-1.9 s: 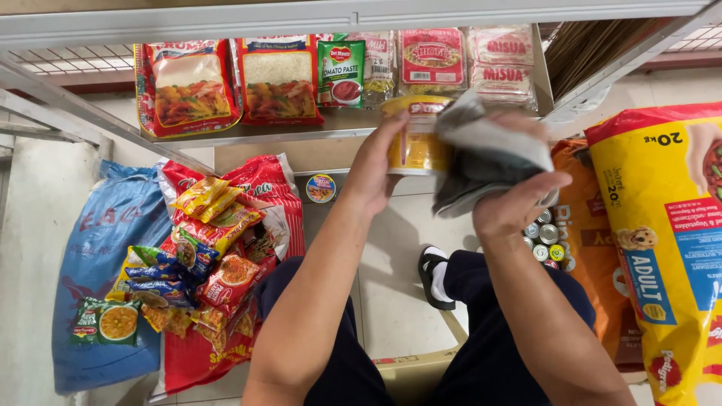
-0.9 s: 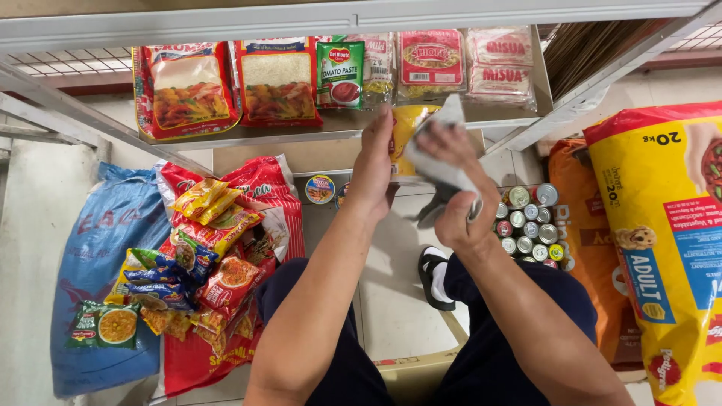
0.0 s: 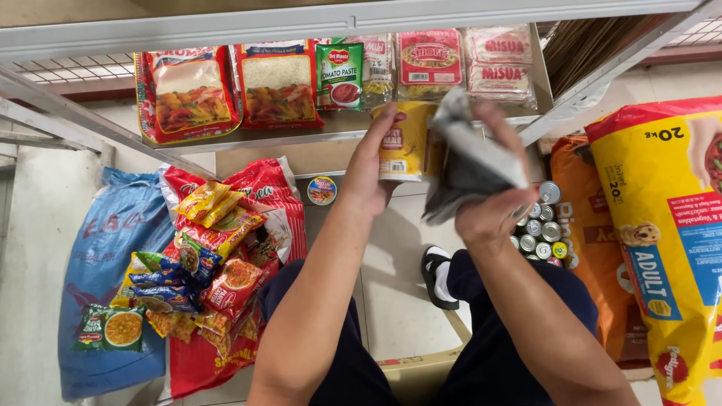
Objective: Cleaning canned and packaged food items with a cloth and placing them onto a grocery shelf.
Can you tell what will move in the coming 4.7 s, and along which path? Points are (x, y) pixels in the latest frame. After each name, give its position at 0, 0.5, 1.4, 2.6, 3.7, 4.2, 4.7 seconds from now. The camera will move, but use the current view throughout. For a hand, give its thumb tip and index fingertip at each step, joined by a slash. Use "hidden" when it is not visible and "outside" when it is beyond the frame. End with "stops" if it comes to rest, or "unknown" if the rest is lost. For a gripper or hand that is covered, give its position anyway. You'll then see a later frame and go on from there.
grey cleaning cloth: (472, 160) (446, 188) (485, 153) (462, 169) (487, 165) (458, 174) (441, 158)
left hand: (389, 112)/(413, 115) (392, 115)/(419, 118) (400, 117)/(426, 118) (396, 110)/(421, 112) (400, 110)/(431, 112) (394, 107)/(432, 110) (387, 107)/(426, 112)
right hand: (526, 203)/(465, 128) (503, 210)/(432, 172) (567, 177)/(474, 130) (527, 205)/(444, 159) (575, 174)/(490, 151) (519, 195)/(439, 171) (473, 192)/(419, 150)

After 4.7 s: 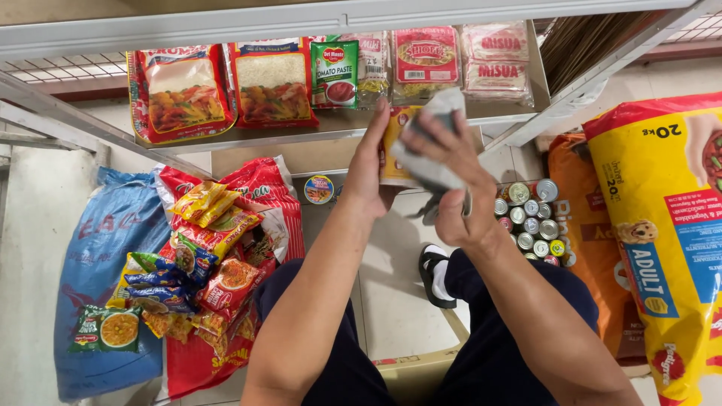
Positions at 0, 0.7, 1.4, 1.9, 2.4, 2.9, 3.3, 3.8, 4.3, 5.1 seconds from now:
yellow instant noodle cup: (399, 144) (408, 137) (411, 140) (425, 150) (420, 138) (409, 134) (398, 125) (421, 136) (411, 119) (414, 115)
grey cleaning cloth: (434, 156) (448, 148) (444, 145) (468, 139) (489, 140) (480, 163) (421, 156) (457, 139) (456, 177) (529, 122)
left hand: (380, 106)/(421, 110) (392, 117)/(423, 116) (385, 114)/(421, 117) (399, 117)/(431, 124) (385, 109)/(417, 111) (384, 110)/(409, 107) (388, 116)/(410, 112) (408, 114)/(433, 111) (396, 109)/(412, 101) (436, 153)/(400, 87)
right hand: (466, 189)/(413, 148) (481, 181)/(428, 138) (478, 172)/(419, 133) (529, 161)/(454, 109) (566, 153)/(499, 120) (570, 157)/(484, 144) (463, 181)/(408, 157) (492, 150)/(454, 96) (475, 180)/(430, 154) (604, 127)/(580, 98)

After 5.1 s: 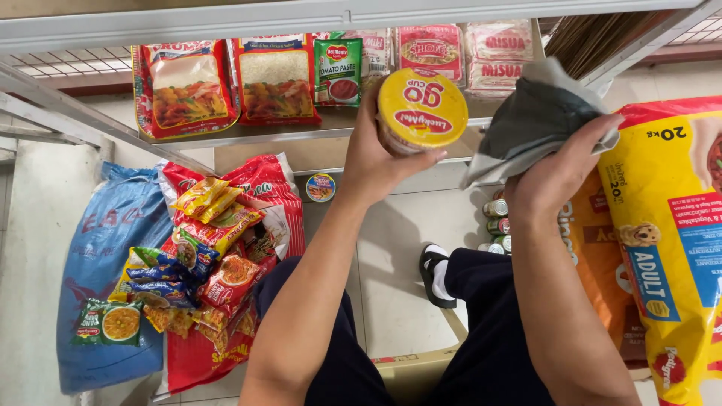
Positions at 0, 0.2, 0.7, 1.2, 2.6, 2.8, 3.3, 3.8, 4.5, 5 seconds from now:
yellow instant noodle cup: (420, 113) (418, 116) (424, 106) (434, 107) (421, 118) (418, 102) (399, 113) (411, 130) (413, 136) (446, 139)
grey cleaning cloth: (535, 122) (458, 124) (449, 136) (443, 143) (496, 133) (474, 146) (470, 155) (467, 136) (463, 136) (497, 136)
left hand: (441, 151)/(406, 84) (449, 169)/(406, 84) (445, 166)/(411, 88) (435, 161)/(417, 97) (443, 171)/(394, 85) (419, 140)/(369, 77) (363, 104)/(381, 84) (372, 112)/(396, 99) (378, 115)/(409, 108) (406, 116)/(442, 111)
right hand: (610, 127)/(587, 98) (490, 166)/(466, 129) (424, 171)/(408, 136) (424, 165)/(423, 119) (557, 92)/(508, 91) (543, 113)/(498, 105) (513, 155)/(483, 138) (462, 146)/(451, 111) (451, 165)/(439, 128) (494, 152)/(481, 117)

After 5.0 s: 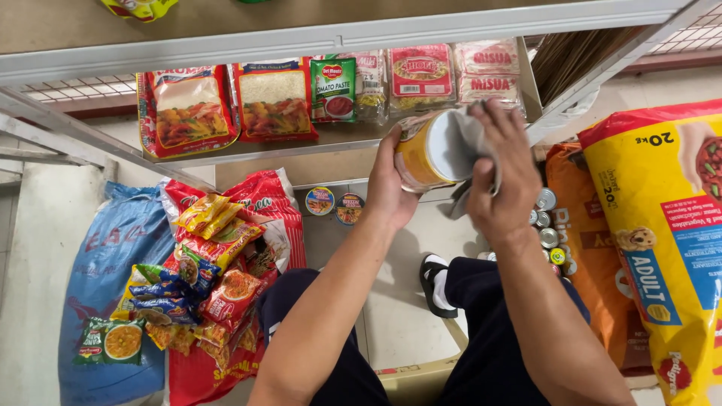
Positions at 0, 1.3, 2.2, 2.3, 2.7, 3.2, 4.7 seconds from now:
yellow instant noodle cup: (433, 150) (395, 158) (422, 172) (427, 177) (394, 148) (396, 181) (394, 157)
grey cleaning cloth: (476, 147) (428, 183) (475, 131) (475, 124) (424, 171) (430, 184) (427, 164)
left hand: (393, 130)/(427, 123) (380, 132)/(411, 127) (410, 147)/(430, 138) (412, 151)/(422, 137) (390, 136)/(403, 130) (395, 139)/(403, 136) (380, 134)/(394, 129)
right hand: (473, 163)/(460, 129) (415, 216)/(412, 155) (475, 135)/(470, 110) (500, 115)/(488, 109) (404, 215)/(395, 185) (427, 209)/(421, 168) (419, 181)/(409, 144)

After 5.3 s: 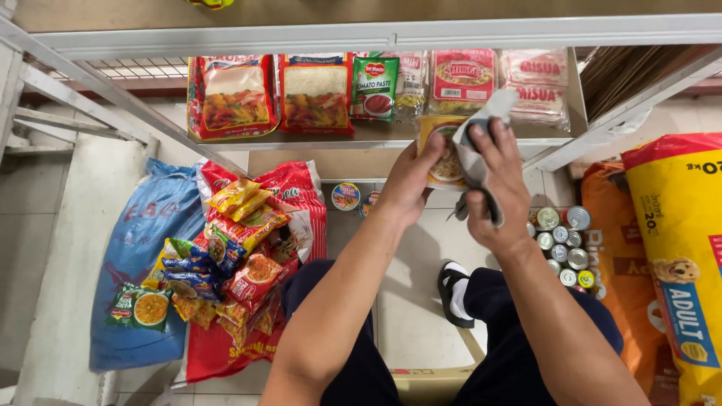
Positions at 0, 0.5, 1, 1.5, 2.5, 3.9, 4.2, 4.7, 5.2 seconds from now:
yellow instant noodle cup: (444, 151) (446, 144) (454, 136) (429, 149) (438, 156) (433, 134) (435, 145) (410, 122) (417, 150)
grey cleaning cloth: (481, 147) (482, 156) (502, 159) (466, 160) (477, 154) (475, 153) (508, 147) (441, 158) (452, 135)
left hand: (433, 135)/(454, 130) (437, 128)/(443, 118) (431, 125)/(451, 123) (426, 127)/(441, 128) (421, 133)/(440, 126) (456, 187)/(434, 106) (428, 157)/(420, 111) (377, 109)/(422, 111) (414, 133)/(427, 129)
right hand: (469, 185)/(467, 148) (477, 183)/(471, 143) (526, 149)/(510, 124) (465, 186)/(463, 140) (467, 190)/(465, 148) (469, 184)/(456, 153) (530, 132)/(514, 147) (420, 193)/(402, 170) (492, 157)/(484, 137)

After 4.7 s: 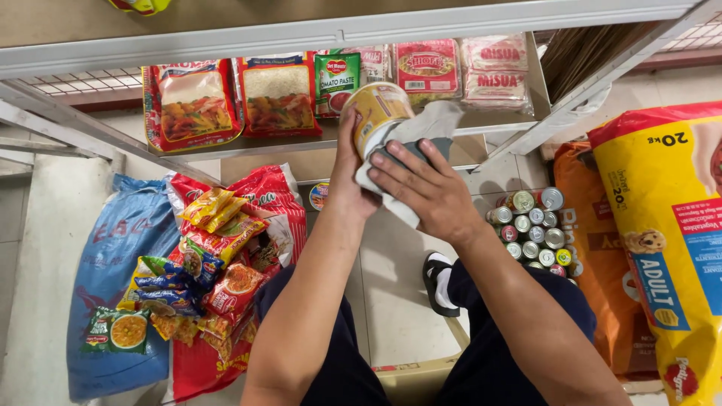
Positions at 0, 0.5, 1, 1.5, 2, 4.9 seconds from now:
yellow instant noodle cup: (380, 118) (391, 146) (271, 100) outside outside hidden
grey cleaning cloth: (413, 153) (421, 130) (440, 148) (442, 166) (437, 172) (580, 188)
blue and white noodle cup: (319, 196) (319, 196) (319, 196) (319, 196) (319, 196) (341, 123)
left hand: (346, 108)/(392, 106) (385, 129)/(399, 124) (241, 113)/(254, 81) outside outside (336, 139)/(311, 112)
right hand: (395, 190)/(375, 168) (461, 150)/(452, 130) (452, 135)/(454, 138) (445, 158)/(450, 156) (440, 165)/(443, 158) (628, 176)/(614, 185)

